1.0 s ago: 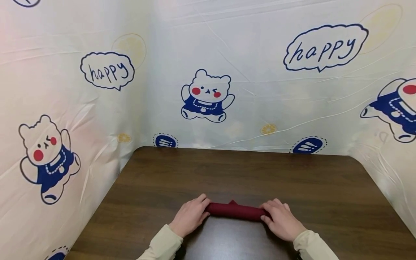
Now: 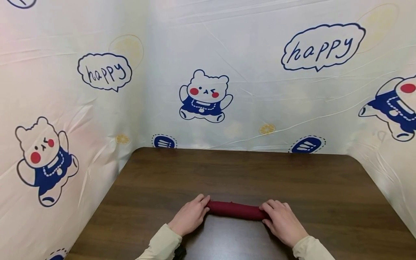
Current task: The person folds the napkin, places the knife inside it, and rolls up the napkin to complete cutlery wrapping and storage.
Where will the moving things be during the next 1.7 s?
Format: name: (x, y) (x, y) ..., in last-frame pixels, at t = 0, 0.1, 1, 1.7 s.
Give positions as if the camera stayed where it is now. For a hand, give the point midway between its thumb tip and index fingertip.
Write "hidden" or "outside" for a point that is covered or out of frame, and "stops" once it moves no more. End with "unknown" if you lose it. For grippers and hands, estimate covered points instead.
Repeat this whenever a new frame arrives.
dark red cloth napkin: (235, 210) (235, 209) (234, 204) (234, 202)
right hand: (256, 216) (256, 215) (255, 207) (256, 209)

